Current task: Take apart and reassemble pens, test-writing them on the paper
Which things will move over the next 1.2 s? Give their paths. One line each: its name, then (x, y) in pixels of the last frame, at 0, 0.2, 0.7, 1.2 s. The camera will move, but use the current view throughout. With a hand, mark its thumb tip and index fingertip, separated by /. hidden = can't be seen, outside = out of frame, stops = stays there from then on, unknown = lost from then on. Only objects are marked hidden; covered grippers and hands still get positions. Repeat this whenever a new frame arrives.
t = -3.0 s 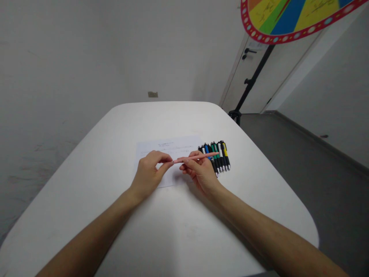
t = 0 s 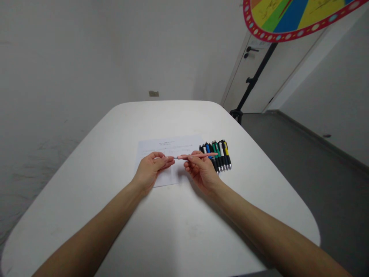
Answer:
left hand: (171, 157)/(164, 157) (172, 159)/(165, 158) (173, 159)/(168, 159) (175, 163)/(172, 163)
right hand: (187, 155)/(194, 156) (186, 156)/(193, 155) (186, 155)/(191, 154) (183, 157)/(185, 157)

